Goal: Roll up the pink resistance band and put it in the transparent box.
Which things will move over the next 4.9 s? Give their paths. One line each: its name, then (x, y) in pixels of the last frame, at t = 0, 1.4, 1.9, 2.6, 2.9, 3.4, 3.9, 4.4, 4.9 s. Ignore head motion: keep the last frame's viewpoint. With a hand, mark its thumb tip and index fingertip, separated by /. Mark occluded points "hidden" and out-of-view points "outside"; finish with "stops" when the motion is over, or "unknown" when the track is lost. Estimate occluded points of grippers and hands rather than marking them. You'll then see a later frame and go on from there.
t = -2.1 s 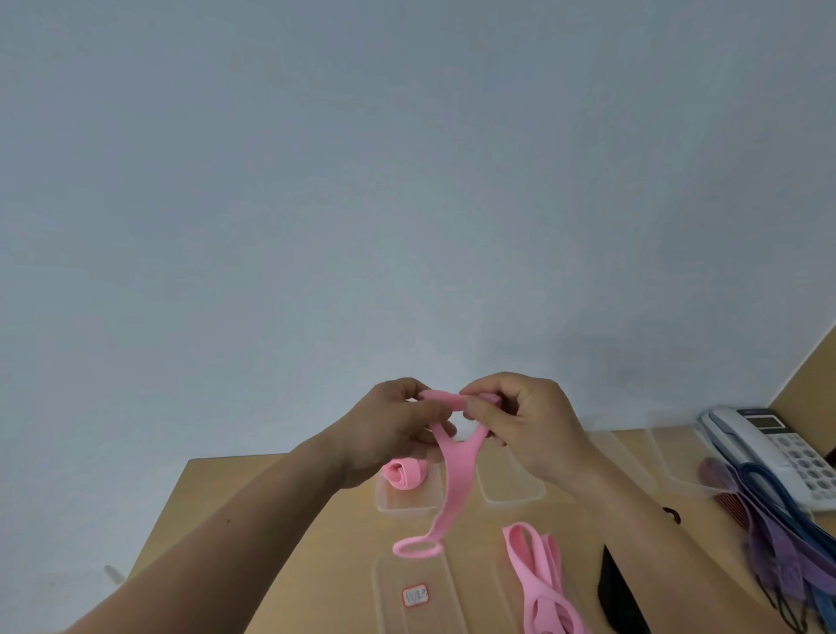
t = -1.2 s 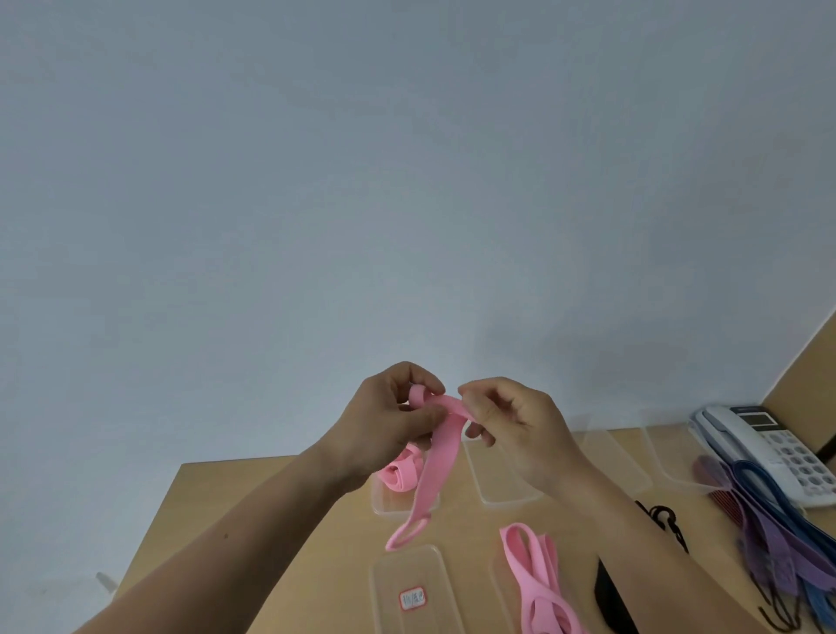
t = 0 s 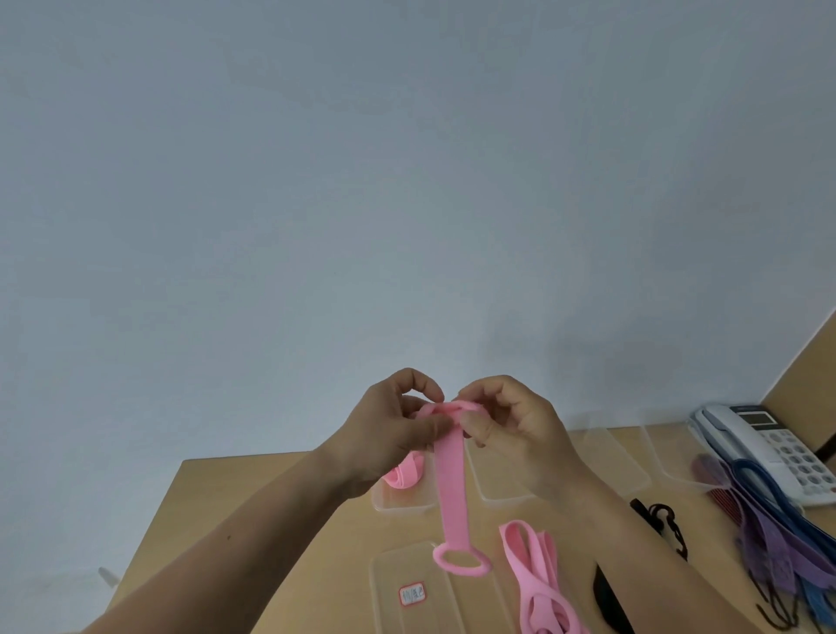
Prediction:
left hand: (449, 421)/(437, 405) (447, 424)/(451, 410) (446, 428)/(458, 419) (447, 428)/(448, 411) (446, 434)/(441, 404) (453, 422)/(446, 407) (454, 440)/(446, 407) (442, 446)/(450, 424) (450, 436)/(452, 416)
right hand: (461, 417)/(462, 397) (459, 411)/(458, 393) (456, 419)/(456, 402) (463, 405)/(458, 410) (458, 408)/(455, 409) (460, 432)/(458, 408) (457, 412)/(458, 423) (448, 435)/(460, 411) (453, 437)/(460, 406)

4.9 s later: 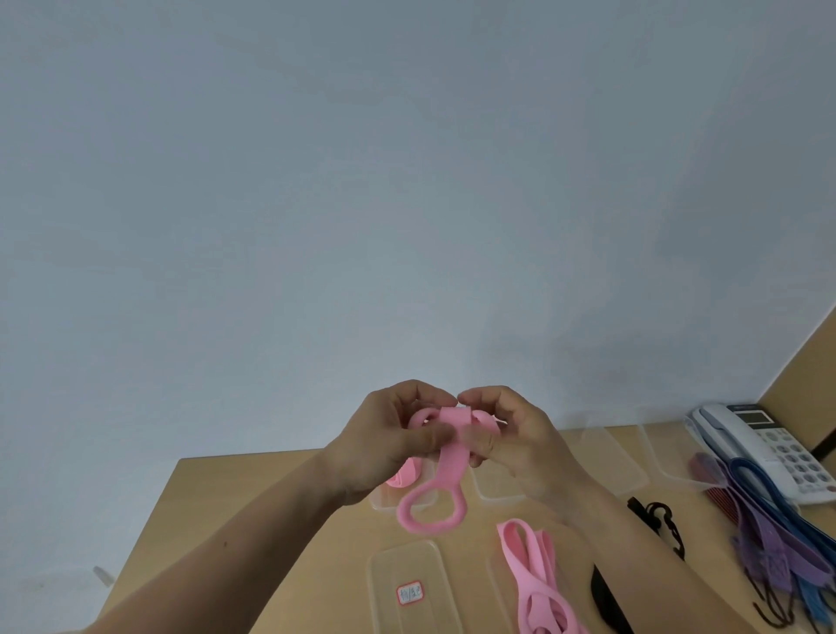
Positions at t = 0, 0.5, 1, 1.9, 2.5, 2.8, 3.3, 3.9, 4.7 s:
pink resistance band: (453, 460) (461, 463) (447, 457) (442, 453) (458, 441) (458, 436) (459, 434) (464, 432) (448, 426)
left hand: (449, 435)/(451, 416) (457, 434)/(445, 420) (452, 424)/(446, 409) (443, 429)/(447, 431) (456, 461)/(451, 432) (454, 465)/(449, 410) (451, 424)/(444, 427) (455, 442)/(445, 421) (435, 422)/(423, 418)
right hand: (452, 436)/(459, 405) (463, 412)/(463, 418) (457, 445)/(461, 413) (451, 444)/(459, 424) (460, 425)/(455, 427) (456, 446)/(460, 439) (455, 453)/(458, 419) (475, 449)/(451, 409) (451, 410)/(445, 408)

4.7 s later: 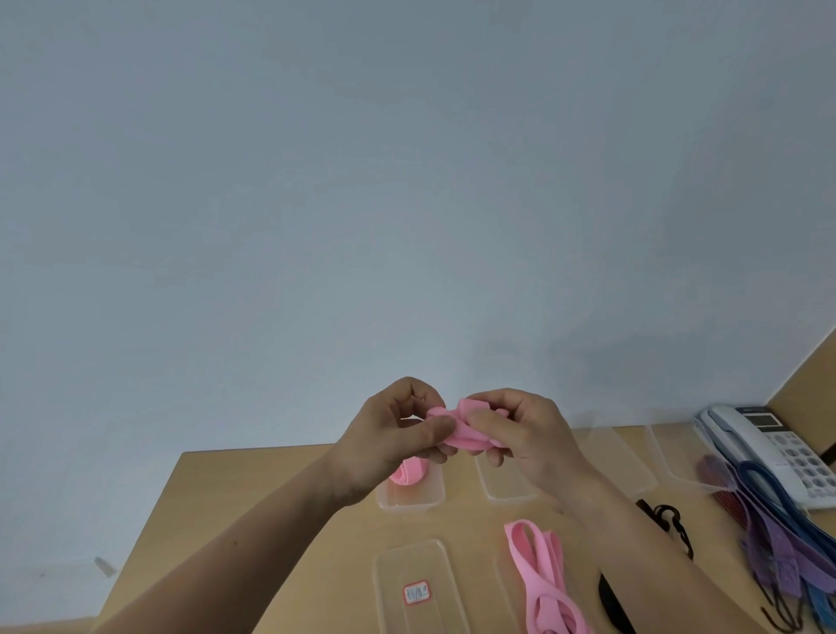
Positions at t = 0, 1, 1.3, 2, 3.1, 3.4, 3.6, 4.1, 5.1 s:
pink resistance band: (464, 429) (456, 462) (442, 444) (404, 453) (403, 492) (405, 498) (408, 501) (408, 503) (408, 493)
left hand: (451, 425)/(438, 420) (468, 437)/(471, 427) (440, 422)/(445, 435) (398, 427)/(405, 453) (391, 494)/(390, 467) (391, 490)/(402, 476) (394, 488)/(404, 480) (393, 493)/(402, 486) (393, 480)/(396, 462)
right hand: (467, 412)/(461, 410) (466, 437)/(460, 426) (463, 442)/(458, 426) (404, 487)/(403, 430) (396, 492)/(395, 463) (400, 506)/(411, 483) (406, 487)/(407, 495) (414, 487)/(417, 492) (418, 472)/(420, 469)

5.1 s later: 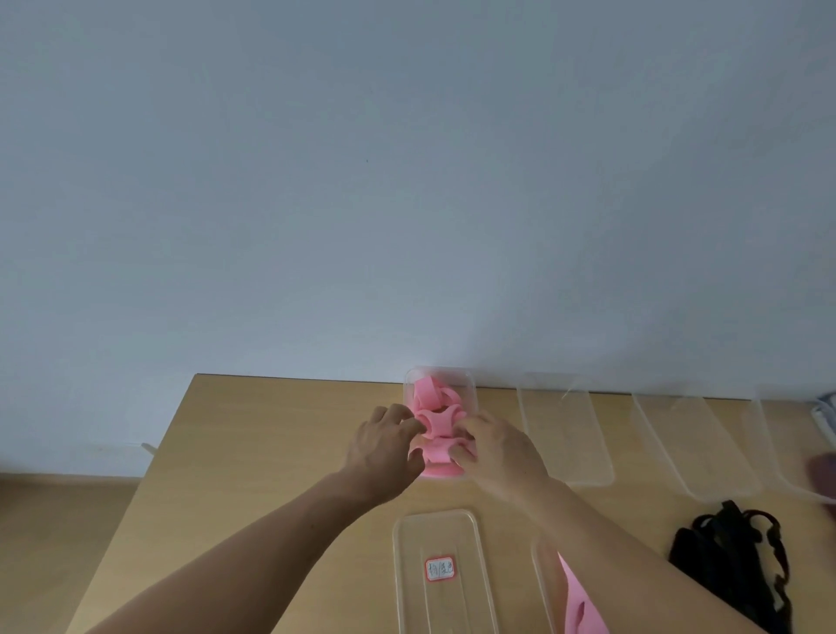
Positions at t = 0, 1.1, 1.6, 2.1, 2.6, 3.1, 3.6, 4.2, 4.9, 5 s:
transparent lid with label: (443, 578) (429, 605) (418, 553) (435, 421) (443, 422) (449, 432) stops
left hand: (422, 443)/(428, 420) (363, 538)/(371, 497) (370, 493)/(363, 510) (395, 405)/(393, 415) (399, 410)/(401, 415) (437, 409)/(419, 365) (467, 427)/(445, 380) (464, 421)/(445, 378) stops
right hand: (454, 440)/(456, 433) (403, 600)/(479, 570) (426, 514)/(443, 520) (439, 401)/(447, 406) (464, 385)/(483, 400) (468, 403)/(475, 417) (467, 396)/(474, 393) (474, 399)/(470, 421) (476, 460)/(476, 473) (469, 470)/(473, 476)

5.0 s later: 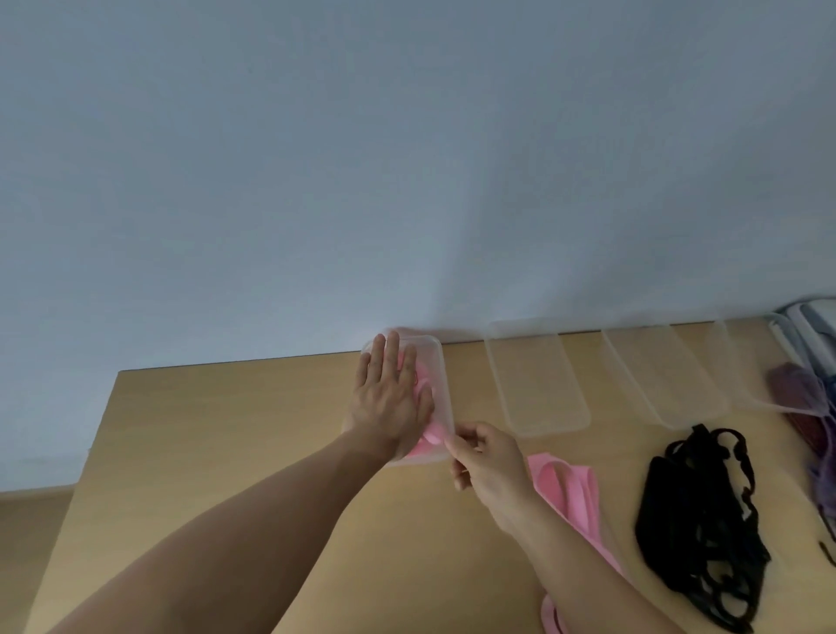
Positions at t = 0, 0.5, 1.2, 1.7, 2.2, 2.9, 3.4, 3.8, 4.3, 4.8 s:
transparent lid with label: (413, 397) (432, 379) (470, 441) (545, 516) stops
pink resistance band: (570, 499) (570, 499) (570, 499) (558, 534) (560, 533) (600, 490) (633, 486) (640, 490) (633, 494) (634, 496)
left hand: (425, 380)/(405, 339) (429, 399)/(406, 354) (438, 396)/(426, 347) (543, 542)/(550, 510) (554, 545)/(554, 492) (643, 380)/(651, 387) (784, 426)/(735, 433) (800, 403)/(760, 417) (797, 453)/(735, 421) (802, 448)/(784, 425)
right hand: (439, 435)/(445, 440) (442, 419)/(442, 430) (479, 416)/(476, 420) (596, 566)/(611, 576) (619, 539)/(612, 529) (788, 383)/(767, 429) (784, 376)/(789, 378) (809, 399)/(816, 396) (773, 423)/(790, 440) (799, 428)/(809, 437)

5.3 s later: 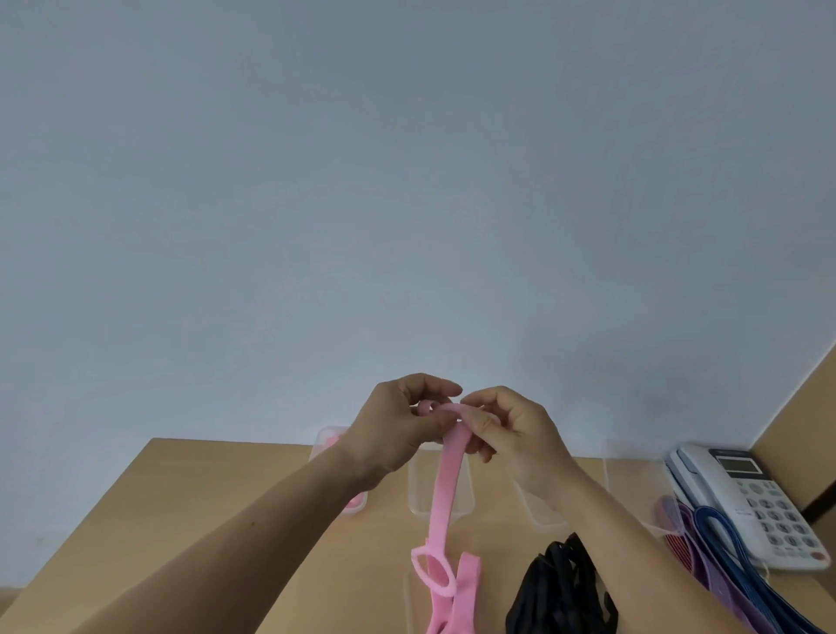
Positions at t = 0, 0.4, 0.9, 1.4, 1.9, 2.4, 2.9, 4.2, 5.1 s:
pink resistance band: (445, 486) (457, 482) (462, 504) (482, 480) (475, 494) (469, 476) (475, 486) (477, 487) (484, 482)
left hand: (453, 415)/(454, 398) (453, 415)/(453, 427) (478, 423)/(475, 432) (478, 430)/(485, 419) (480, 432)/(478, 423) (477, 424)/(470, 404) (473, 424)/(478, 420) (486, 446)/(474, 428) (485, 440)/(474, 438)
right hand: (464, 410)/(461, 413) (469, 414)/(466, 411) (478, 431)/(476, 412) (485, 427)/(482, 417) (482, 435)/(482, 418) (478, 423)/(478, 415) (475, 427)/(475, 412) (483, 430)/(487, 421) (485, 429)/(488, 419)

